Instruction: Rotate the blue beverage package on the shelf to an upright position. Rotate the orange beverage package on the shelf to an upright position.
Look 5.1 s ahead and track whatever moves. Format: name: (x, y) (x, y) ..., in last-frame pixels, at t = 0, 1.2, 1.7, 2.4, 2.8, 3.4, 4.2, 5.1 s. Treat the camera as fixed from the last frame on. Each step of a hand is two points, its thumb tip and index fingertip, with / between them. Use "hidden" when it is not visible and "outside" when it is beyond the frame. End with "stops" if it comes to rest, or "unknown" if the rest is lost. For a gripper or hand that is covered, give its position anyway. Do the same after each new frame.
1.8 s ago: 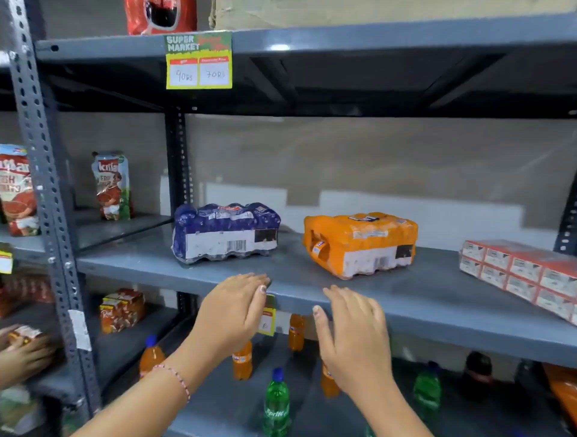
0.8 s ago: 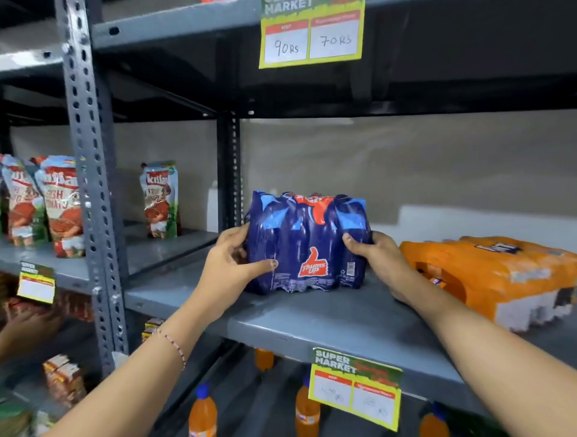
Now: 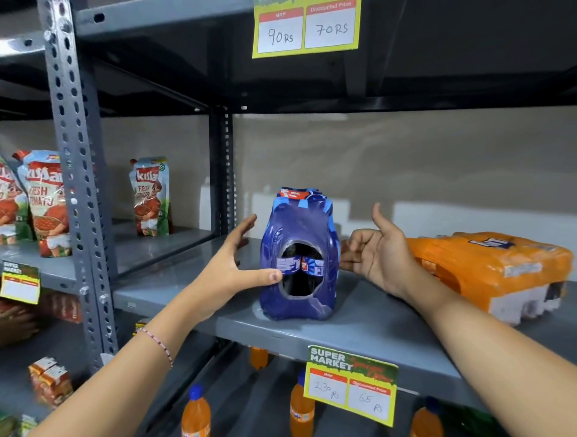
blue Thums Up bottle pack: (300, 255) (300, 244) (292, 248) (256, 252) stops
orange Fanta bottle pack: (491, 275) (491, 275) (491, 275) (506, 272) (561, 293) (523, 276) (503, 266) (523, 290)
left hand: (281, 278)/(262, 217) (253, 253)/(242, 233) (255, 263)/(234, 240) (548, 267)/(498, 264) outside/(576, 306) (485, 275)/(434, 251) (480, 249)/(435, 256) (482, 292)/(443, 277)
right hand: (371, 207)/(355, 250) (321, 275)/(334, 246) (347, 267)/(358, 268) (557, 237)/(555, 268) outside outside outside/(551, 270) outside

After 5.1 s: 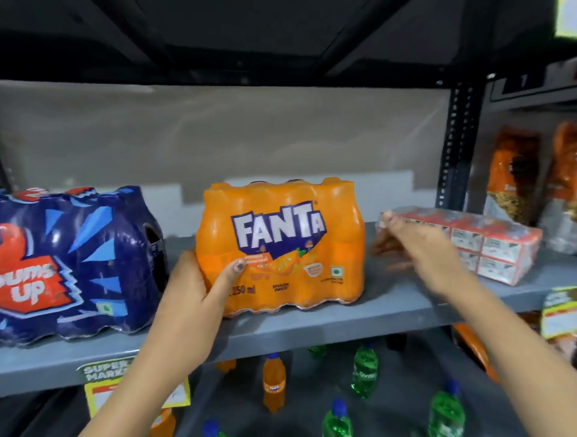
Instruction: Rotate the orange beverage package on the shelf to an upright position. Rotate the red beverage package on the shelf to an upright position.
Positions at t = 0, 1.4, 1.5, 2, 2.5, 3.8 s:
orange Fanta bottle pack: (280, 246) (307, 246) stops
red Maaza carton pack: (464, 241) (455, 238) (469, 242) (445, 242) (412, 231) (492, 244)
left hand: (240, 257)/(221, 250) (467, 158)/(441, 215) (509, 158)/(453, 227) (447, 154)/(433, 193) (390, 203)/(362, 203) (448, 238)/(423, 205)
right hand: (380, 220)/(376, 244) (483, 297)/(452, 220) (503, 311)/(454, 221) (504, 276)/(485, 225) (462, 198)/(448, 211) outside

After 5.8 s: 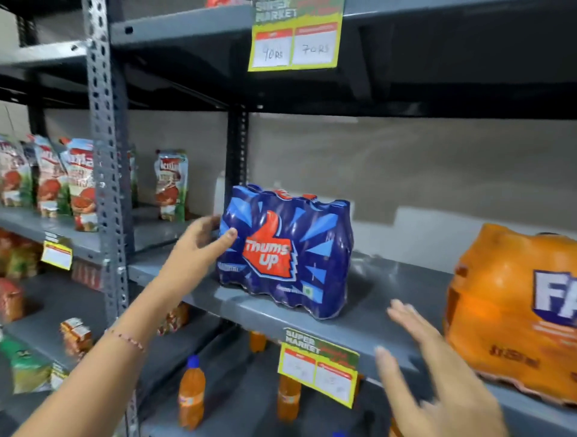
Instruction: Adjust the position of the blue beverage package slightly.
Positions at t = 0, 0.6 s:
blue Thums Up bottle pack: (285, 251) (335, 261)
left hand: (245, 233)/(228, 219) (288, 259)/(280, 241)
right hand: (365, 356)/(382, 315) (365, 319)/(412, 283)

